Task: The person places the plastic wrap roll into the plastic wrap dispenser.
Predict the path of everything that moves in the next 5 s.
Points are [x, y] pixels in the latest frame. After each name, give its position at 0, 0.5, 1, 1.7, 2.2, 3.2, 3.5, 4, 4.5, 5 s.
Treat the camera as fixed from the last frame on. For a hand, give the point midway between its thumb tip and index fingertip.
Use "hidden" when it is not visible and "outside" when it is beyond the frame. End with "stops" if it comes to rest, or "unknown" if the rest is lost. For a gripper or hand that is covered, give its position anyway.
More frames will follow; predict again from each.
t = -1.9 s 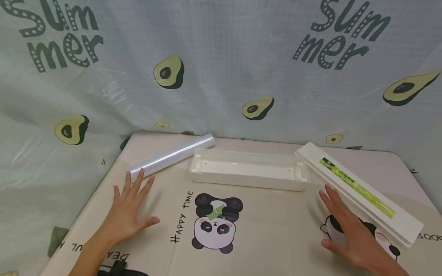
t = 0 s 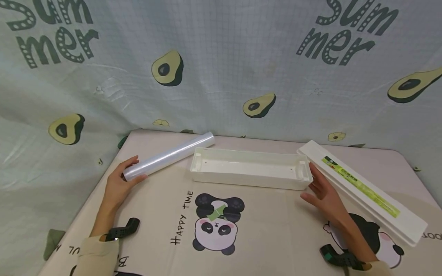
clear plastic wrap roll: [169, 156] [170, 156] [170, 155] [171, 155] [170, 155] [169, 151] [166, 147] [175, 142] [191, 143] [206, 149]
left hand: [140, 166] [142, 167] [143, 166] [144, 166] [143, 166] [140, 163] [134, 159] [140, 154] [155, 152] [169, 154]
right hand: [303, 179] [300, 177] [298, 170] stops

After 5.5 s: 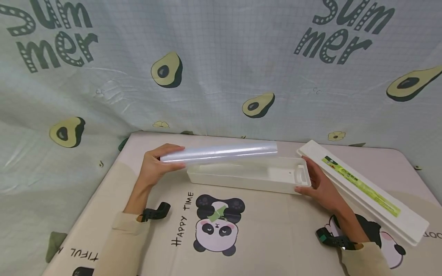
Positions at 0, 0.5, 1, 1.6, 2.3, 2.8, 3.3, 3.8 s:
clear plastic wrap roll: [219, 154] [229, 161] [235, 164] [239, 166] [244, 167] [249, 167] stops
left hand: [180, 157] [190, 162] [198, 164] [203, 163] [212, 163] [216, 163] stops

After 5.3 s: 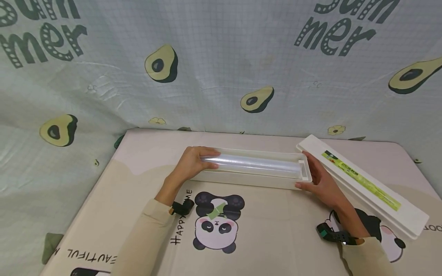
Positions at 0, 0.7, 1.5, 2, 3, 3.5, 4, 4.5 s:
left hand: [216, 160] [216, 160] [217, 160] [216, 160] [215, 159] [202, 151] [194, 156] [194, 159]

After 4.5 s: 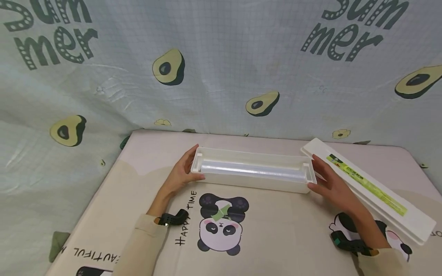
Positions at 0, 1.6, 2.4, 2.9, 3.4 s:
right hand: [308, 171] [407, 199] unknown

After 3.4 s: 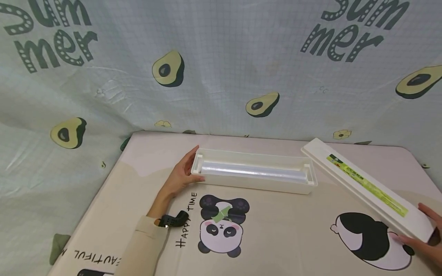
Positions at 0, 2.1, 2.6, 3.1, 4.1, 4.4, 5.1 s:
white dispenser lid with green label: [367, 188] hidden hidden hidden [325, 166] [318, 163] [305, 155]

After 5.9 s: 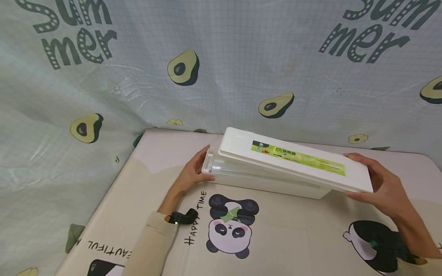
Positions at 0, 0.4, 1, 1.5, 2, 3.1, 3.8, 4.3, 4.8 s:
white dispenser lid with green label: [296, 159] [287, 161] [276, 165] [273, 167] [271, 166] stops
right hand: [346, 176] [335, 176] [322, 176] [318, 176] [317, 176] [313, 173] [313, 173] [312, 173] [316, 174]

